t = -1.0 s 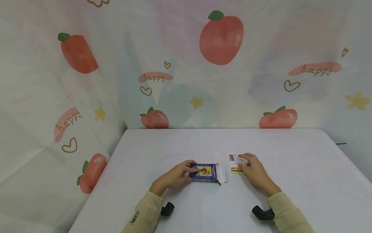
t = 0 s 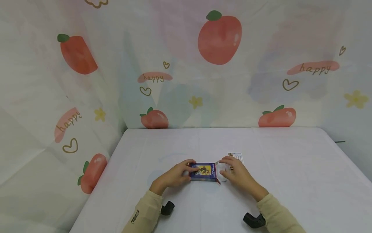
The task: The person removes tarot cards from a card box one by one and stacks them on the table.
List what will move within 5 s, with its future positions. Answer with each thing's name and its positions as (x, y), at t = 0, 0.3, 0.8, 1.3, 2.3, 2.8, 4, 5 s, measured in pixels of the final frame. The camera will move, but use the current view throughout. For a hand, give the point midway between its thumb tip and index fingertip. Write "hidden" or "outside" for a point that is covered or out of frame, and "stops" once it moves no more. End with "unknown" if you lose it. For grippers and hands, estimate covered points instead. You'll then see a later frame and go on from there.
right hand: (226, 166) (225, 172) (222, 173) (222, 173) (222, 175) (222, 174) (223, 175) (229, 173)

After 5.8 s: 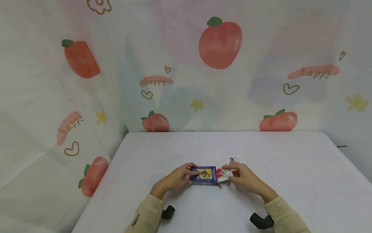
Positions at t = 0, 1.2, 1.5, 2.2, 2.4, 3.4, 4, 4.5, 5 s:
tarot card with red-robed figure: (222, 173) (233, 164) (234, 162) (239, 159) (240, 159) (241, 159) (241, 161) (241, 164) (238, 165)
right hand: (231, 172) (241, 158) (242, 156) (247, 151) (249, 152) (251, 154) (251, 155) (251, 158) (249, 161)

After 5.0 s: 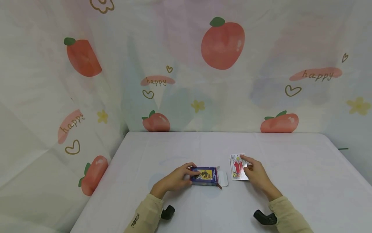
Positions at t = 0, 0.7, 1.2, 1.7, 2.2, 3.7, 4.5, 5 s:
right hand: (250, 162) (248, 164) (247, 165) (247, 165) (247, 165) (246, 164) (245, 160) (238, 162)

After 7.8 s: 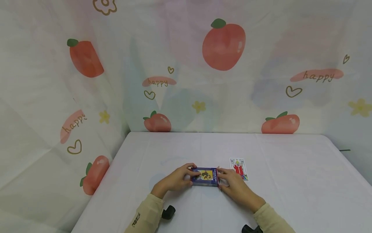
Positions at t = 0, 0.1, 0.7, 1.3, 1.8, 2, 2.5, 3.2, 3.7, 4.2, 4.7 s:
right hand: (223, 180) (223, 180) (224, 179) (226, 180) (229, 180) (231, 180) (232, 178) (233, 176) (235, 175) stops

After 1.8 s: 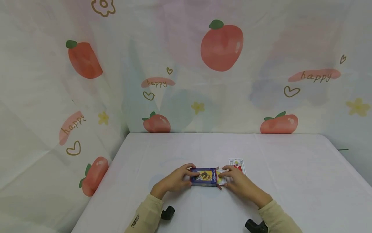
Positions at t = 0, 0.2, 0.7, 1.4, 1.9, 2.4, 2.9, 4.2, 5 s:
tarot card with yellow arc and colorful figures: (221, 177) (222, 176) (222, 176) (223, 176) (224, 175) (225, 175) (227, 174) (230, 169) (233, 161)
right hand: (228, 180) (230, 180) (231, 178) (232, 176) (234, 175) (234, 175) (235, 174) (243, 163) (246, 159)

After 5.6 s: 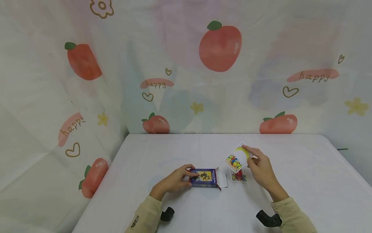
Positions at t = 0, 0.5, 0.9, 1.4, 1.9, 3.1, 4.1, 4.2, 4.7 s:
tarot card with yellow arc and colorful figures: (238, 158) (239, 158) (238, 159) (236, 161) (242, 158) (240, 165) (239, 169) stops
right hand: (251, 152) (249, 153) (248, 154) (246, 155) (252, 150) (249, 159) (248, 164) stops

